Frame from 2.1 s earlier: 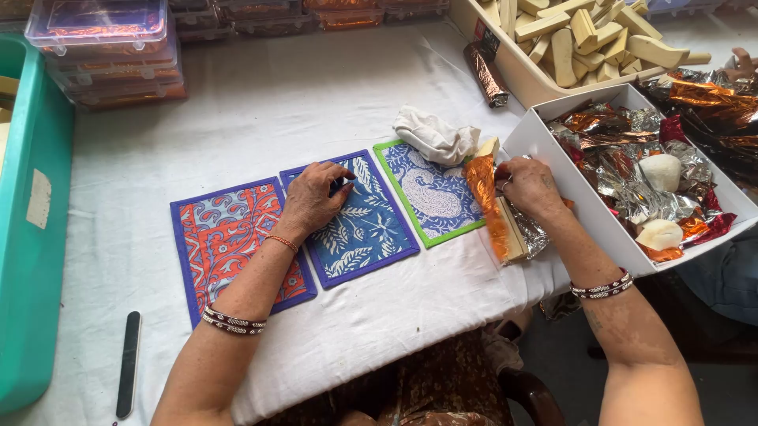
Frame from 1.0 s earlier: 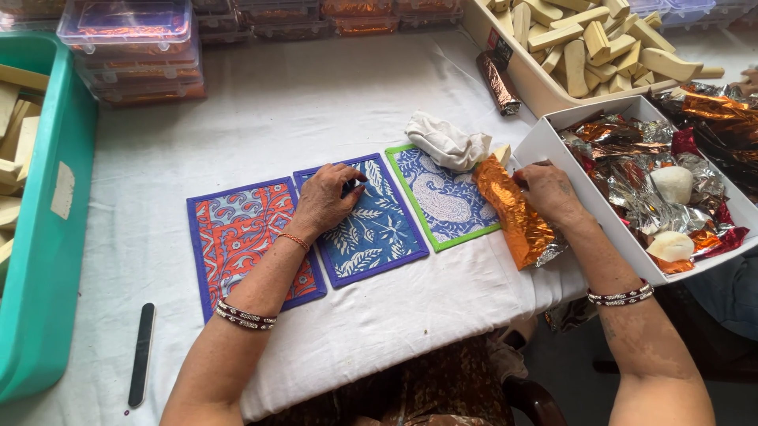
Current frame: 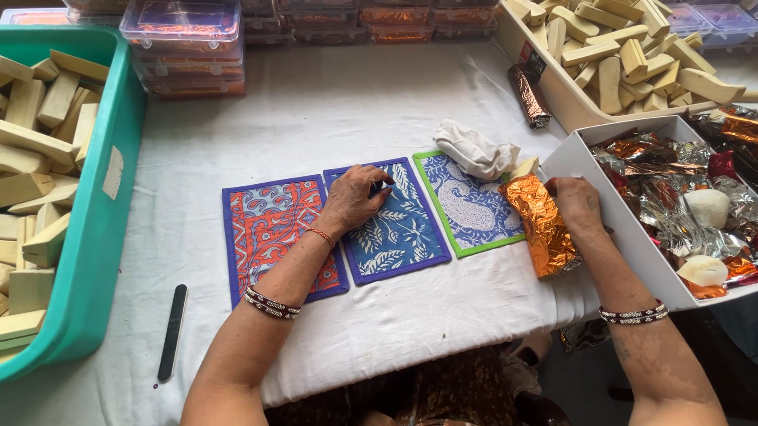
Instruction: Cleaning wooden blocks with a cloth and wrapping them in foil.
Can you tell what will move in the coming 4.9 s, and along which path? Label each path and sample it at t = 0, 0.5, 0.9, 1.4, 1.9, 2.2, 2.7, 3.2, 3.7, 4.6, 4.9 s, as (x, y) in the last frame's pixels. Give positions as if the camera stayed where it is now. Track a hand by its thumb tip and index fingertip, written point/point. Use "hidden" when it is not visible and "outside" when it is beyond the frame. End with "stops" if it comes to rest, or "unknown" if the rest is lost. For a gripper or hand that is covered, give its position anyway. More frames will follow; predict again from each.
left hand: (390, 192)/(391, 185) (391, 192)/(391, 185) (391, 192)/(391, 185) (391, 192)/(390, 185) (390, 190)/(391, 183) (390, 189)/(391, 182) (390, 190)/(392, 183) (391, 190)/(392, 182) (361, 153)/(368, 147) stops
right hand: (553, 191)/(546, 186) (553, 193)/(551, 192) (555, 191)/(550, 186) (559, 191)/(557, 188) (434, 254)/(446, 240) (501, 361)/(507, 361) outside/(490, 417) outside/(415, 407) (374, 218)/(369, 211) (313, 308)/(308, 303) (357, 268)/(365, 264)

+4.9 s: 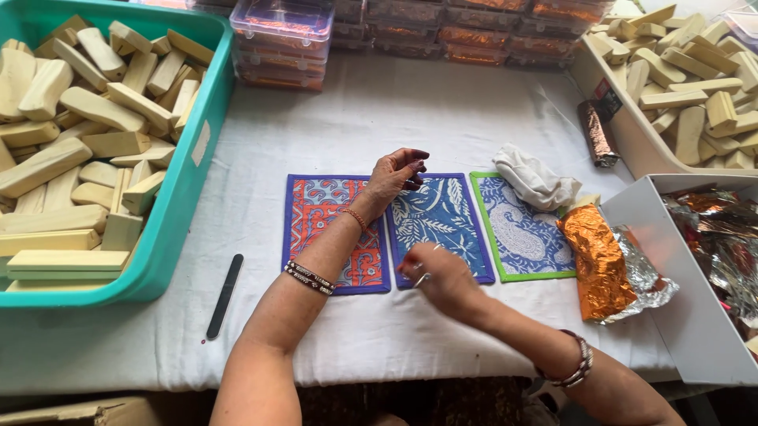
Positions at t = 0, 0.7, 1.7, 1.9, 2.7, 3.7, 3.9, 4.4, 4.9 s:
white cloth: (535, 179) (543, 183) (443, 159) stops
pale wooden block: hidden hidden hidden hidden hidden hidden hidden (126, 167) outside
left hand: (421, 161)/(428, 157) (427, 169)/(433, 165) (436, 191)/(440, 184) (435, 193)/(440, 182) (84, 221)/(78, 204) (72, 186)/(28, 177) (130, 196)/(110, 165) (101, 160)/(92, 147) (21, 164)/outside
right hand: (402, 272)/(410, 269) (500, 170)/(508, 155) (440, 188)/(434, 165) (439, 183)/(433, 163) stops

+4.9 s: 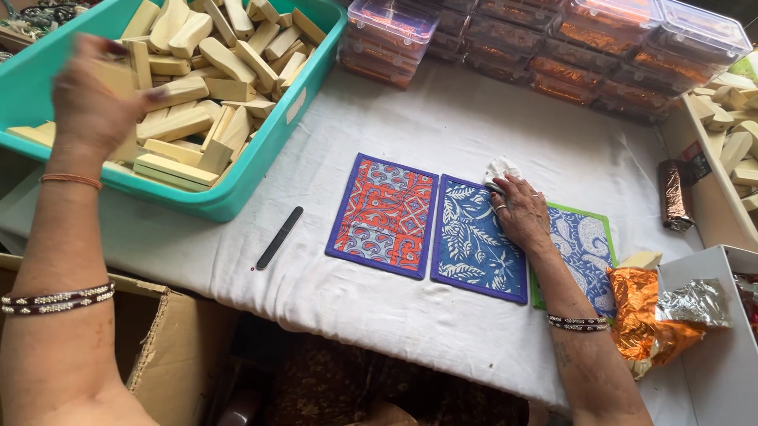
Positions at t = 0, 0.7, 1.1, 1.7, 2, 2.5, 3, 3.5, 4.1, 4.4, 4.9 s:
white cloth: (502, 175) (503, 176) (506, 174) (506, 177) (507, 178) (510, 175) (485, 186) (542, 169) (509, 185) (517, 176) (538, 184)
pale wooden block: (116, 104) (189, 144) (283, 75) (412, 158) (424, 159) (482, 183) (474, 192) (501, 202) (500, 207) (491, 204) (510, 207)
pale wooden block: (175, 169) (181, 172) (309, 70) (429, 174) (436, 180) stops
left hand: (163, 87)/(124, 55) (194, 181)/(197, 134) (316, 109)/(301, 71) (448, 164)/(438, 144) (454, 127)/(455, 129) (494, 166)/(486, 150) (486, 203)/(480, 150) (492, 196)/(493, 183) (500, 224)/(498, 202) (492, 208)/(487, 202) (502, 221)/(493, 206)
right hand: (494, 196)/(497, 180) (493, 196)/(497, 181) (495, 197)/(498, 181) (495, 200)/(498, 184) (494, 201)/(499, 184) (501, 199)/(503, 185) (495, 192)/(497, 174) (543, 177)/(542, 175) (522, 184)/(527, 189) (525, 183)/(524, 181) (552, 180)/(552, 190)

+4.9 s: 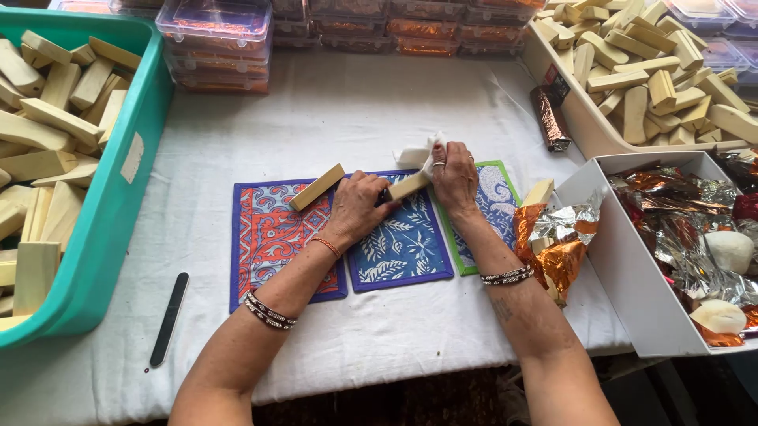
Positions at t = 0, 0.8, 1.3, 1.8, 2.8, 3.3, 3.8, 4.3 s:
white cloth: (423, 154) (412, 159) (414, 155) (412, 160) (414, 164) (371, 170) (418, 157) (387, 167)
pale wooden block: (403, 187) (388, 179) (393, 173) (396, 181) (387, 177) (402, 181) (398, 182) (385, 188)
left hand: (400, 204)/(388, 191) (389, 182)/(375, 190) (390, 183)/(378, 183) (391, 193)/(385, 179) (383, 183)/(373, 161) (381, 188)/(367, 158) (386, 189)/(377, 175) (384, 200)/(377, 184)
right hand: (433, 146)/(438, 155) (421, 153)/(423, 154) (418, 153)/(428, 161) (409, 159)/(418, 166) (397, 165)/(405, 169) (380, 184)/(386, 164) (419, 166)/(429, 157) (389, 181)/(396, 161)

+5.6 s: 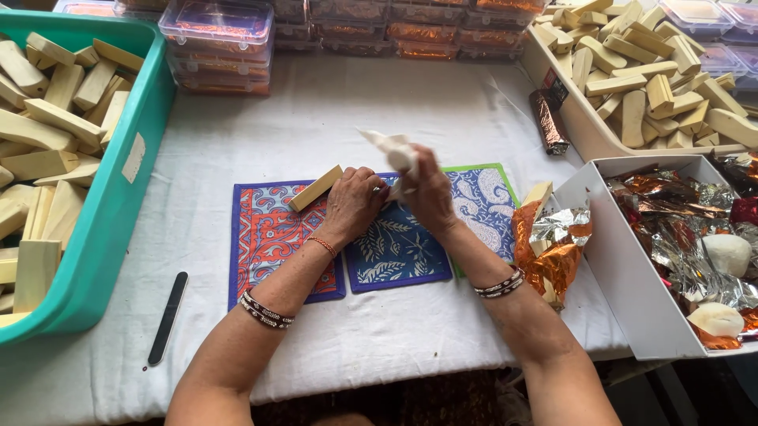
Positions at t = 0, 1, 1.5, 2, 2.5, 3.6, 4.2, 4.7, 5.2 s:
white cloth: (393, 154) (426, 148) (435, 136) (377, 169) (414, 157) (409, 155) (373, 173) (406, 162) (384, 169)
pale wooden block: (316, 188) (310, 192) (381, 171) (383, 189) (391, 182) (388, 190) (381, 192) (386, 187) (379, 192)
left hand: (386, 193)/(379, 185) (345, 185)/(338, 149) (379, 166)/(368, 147) (380, 194)/(368, 155) (385, 197)/(376, 177) (387, 206)/(380, 181) (377, 189)/(375, 181) (382, 199)/(372, 182) (382, 204)/(376, 189)
right hand: (406, 162)/(409, 152) (438, 147)/(444, 160) (442, 145)/(445, 150) (376, 188)/(389, 177) (416, 155)/(427, 161) (412, 157)/(416, 161) (379, 188)/(389, 171) (404, 165)/(415, 165) (388, 181)/(401, 176)

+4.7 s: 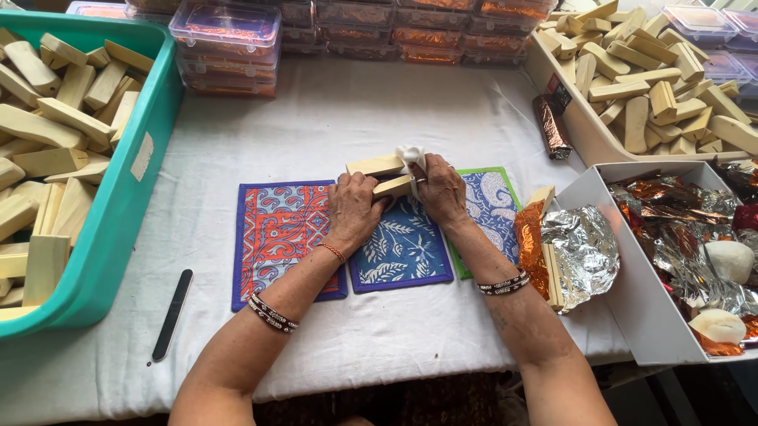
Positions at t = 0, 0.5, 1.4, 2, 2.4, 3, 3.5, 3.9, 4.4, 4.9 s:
white cloth: (412, 162) (391, 170) (408, 165) (398, 167) (459, 165) stops
pale wooden block: (374, 166) (374, 166) (374, 166) (374, 166) (374, 166) (418, 151) (392, 173) stops
pale wooden block: (392, 187) (385, 192) (392, 193) (390, 187) (393, 169) (380, 170) (382, 186) (385, 185) stops
left hand: (388, 199)/(378, 182) (388, 204)/(382, 189) (390, 205)/(379, 191) (386, 198)/(383, 185) (384, 182)/(373, 169) (363, 180)/(358, 161) (363, 175)/(360, 164) (373, 180)/(364, 153) (385, 197)/(374, 164) (381, 197)/(376, 165)
right hand: (410, 165)/(421, 166) (394, 181)/(407, 177) (406, 172)/(418, 173) (397, 175)/(410, 170) (432, 150)/(454, 128) (419, 163)/(429, 149) (402, 179)/(398, 165) (394, 200)/(392, 163) stops

